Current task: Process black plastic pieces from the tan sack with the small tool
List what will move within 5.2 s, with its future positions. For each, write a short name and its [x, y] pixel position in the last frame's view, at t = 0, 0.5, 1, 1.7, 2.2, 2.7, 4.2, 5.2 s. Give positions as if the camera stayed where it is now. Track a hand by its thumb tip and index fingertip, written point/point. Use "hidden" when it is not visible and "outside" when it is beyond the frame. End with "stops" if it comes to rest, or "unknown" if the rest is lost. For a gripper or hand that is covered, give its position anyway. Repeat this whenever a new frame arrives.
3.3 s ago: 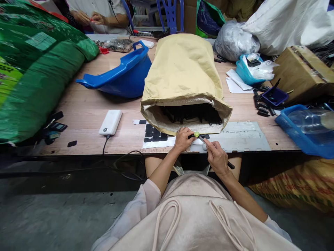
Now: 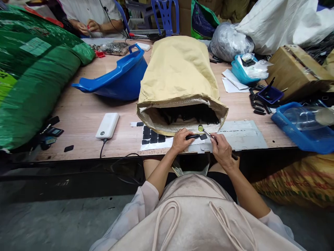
small hammer with yellow tip and black handle: [215, 141] [210, 147] [216, 144] [220, 137] [220, 137] [219, 137] [213, 147] [220, 138]
left hand: [193, 138]/[194, 135] [193, 138]/[194, 135] [193, 139]/[194, 136] [193, 139]/[193, 136] [195, 169]/[196, 162] [169, 119]/[167, 117] [193, 139]/[194, 136] [193, 140]/[194, 136]
right hand: [213, 139]/[210, 135] [207, 145]/[203, 139] [213, 142]/[209, 135] [217, 137]/[214, 132] [217, 136]/[214, 132] [217, 137]/[214, 132] [209, 143]/[205, 139] [216, 135]/[213, 132]

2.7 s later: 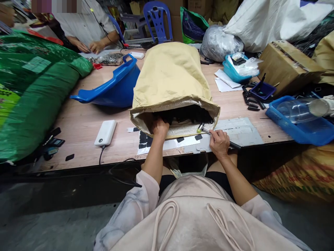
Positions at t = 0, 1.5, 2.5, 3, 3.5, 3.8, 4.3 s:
small hammer with yellow tip and black handle: [215, 135] [208, 146] [216, 136] stops
black plastic piece: hidden [189, 138] [189, 139] [190, 139] [195, 166] hidden hidden
left hand: [165, 122]/[163, 120] [189, 140]/[190, 137] [190, 140]/[190, 137] [191, 141]/[189, 139] [193, 169]/[195, 164] [200, 168]/[201, 165] [172, 115]/[171, 112]
right hand: [212, 136]/[209, 131] [203, 142]/[201, 139] [211, 134]/[208, 131] stops

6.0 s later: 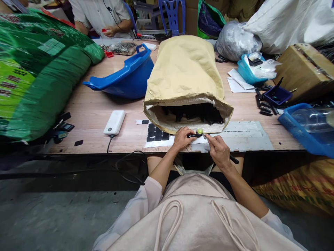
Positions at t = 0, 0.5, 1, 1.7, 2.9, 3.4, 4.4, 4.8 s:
small hammer with yellow tip and black handle: [214, 144] [221, 139] [221, 136] [221, 136] [221, 136] [221, 137] [215, 145] [221, 136]
black plastic piece: [194, 135] [194, 136] [194, 138] [202, 167] hidden hidden hidden hidden
black plastic piece: hidden hidden hidden hidden [184, 122] [195, 136] stops
left hand: [195, 138]/[194, 135] [194, 138]/[194, 135] [195, 140]/[194, 136] [203, 169]/[203, 167] [186, 122]/[185, 121] [195, 137]/[196, 134] stops
right hand: [210, 140]/[205, 135] [216, 136]/[213, 131] [216, 134]/[214, 130] [216, 134]/[214, 131] [216, 135]/[214, 131] [216, 133]/[215, 131] [210, 140]/[206, 134] [216, 133]/[212, 129]

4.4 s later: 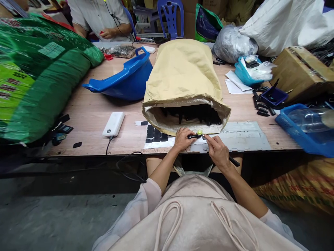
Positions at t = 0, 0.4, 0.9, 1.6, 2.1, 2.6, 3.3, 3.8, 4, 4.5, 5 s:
small hammer with yellow tip and black handle: [214, 145] [220, 137] [219, 136] [219, 136] [218, 136] [218, 136] [218, 139] [212, 145] [214, 144] [219, 138] [219, 136]
black plastic piece: [194, 136] [194, 138] [195, 140] [201, 166] hidden hidden hidden hidden hidden hidden hidden
black plastic piece: hidden hidden hidden hidden hidden [187, 127] [195, 137] [193, 136] [195, 136] stops
left hand: [195, 139]/[196, 135] [195, 140]/[195, 136] [195, 142]/[194, 138] [200, 168]/[200, 165] [189, 124]/[190, 125] [188, 129]/[188, 126] [195, 139]/[195, 136] stops
right hand: [209, 141]/[205, 135] [215, 134]/[212, 130] [213, 134]/[211, 130] [213, 134]/[211, 130] [213, 134]/[211, 131] [213, 134]/[211, 131] [213, 134]/[209, 130] [207, 142]/[201, 135] [209, 140]/[204, 134] [214, 134]/[211, 129] [213, 133]/[211, 129]

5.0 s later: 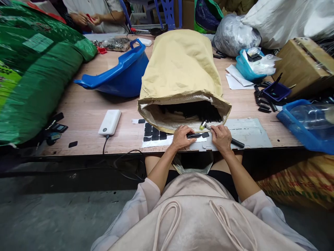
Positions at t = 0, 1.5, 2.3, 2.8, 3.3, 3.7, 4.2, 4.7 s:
small hammer with yellow tip and black handle: [218, 133] [218, 133] [218, 133] [219, 134] [212, 144] [215, 144] [222, 135] [222, 133]
left hand: [195, 139]/[194, 134] [168, 110]/[168, 108] [194, 138]/[197, 133] [194, 138]/[194, 135] [195, 138]/[194, 135] [195, 138]/[194, 135] [195, 139]/[194, 135] [197, 139]/[196, 137]
right hand: [212, 130]/[210, 127] [212, 131]/[210, 127] [211, 131]/[210, 127] [212, 130]/[209, 128] [206, 140]/[201, 132] [209, 140]/[204, 132] [215, 131]/[211, 126] [214, 130]/[212, 127]

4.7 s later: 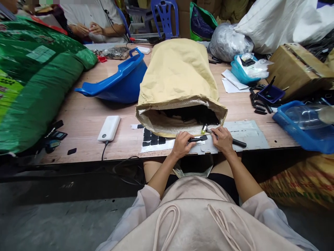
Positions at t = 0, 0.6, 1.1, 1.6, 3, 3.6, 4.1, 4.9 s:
small hammer with yellow tip and black handle: [220, 135] [220, 135] [220, 135] [220, 136] [214, 146] [215, 147] [222, 139] [221, 137]
black plastic piece: [195, 139] [192, 165] hidden hidden hidden hidden hidden hidden
black plastic piece: hidden hidden hidden hidden [192, 139] [192, 139] [193, 139] [204, 172]
left hand: [195, 143]/[194, 140] [193, 166]/[193, 164] [191, 131]/[192, 132] [182, 116]/[180, 114] [194, 141]/[193, 139] [194, 141]/[194, 139] [193, 142]/[193, 139] [204, 171]/[204, 168]
right hand: [213, 133]/[210, 130] [212, 133]/[210, 130] [212, 133]/[210, 130] [212, 133]/[210, 131] [207, 143]/[201, 135] [208, 144]/[201, 135] [214, 135]/[210, 130] [212, 134]/[210, 132]

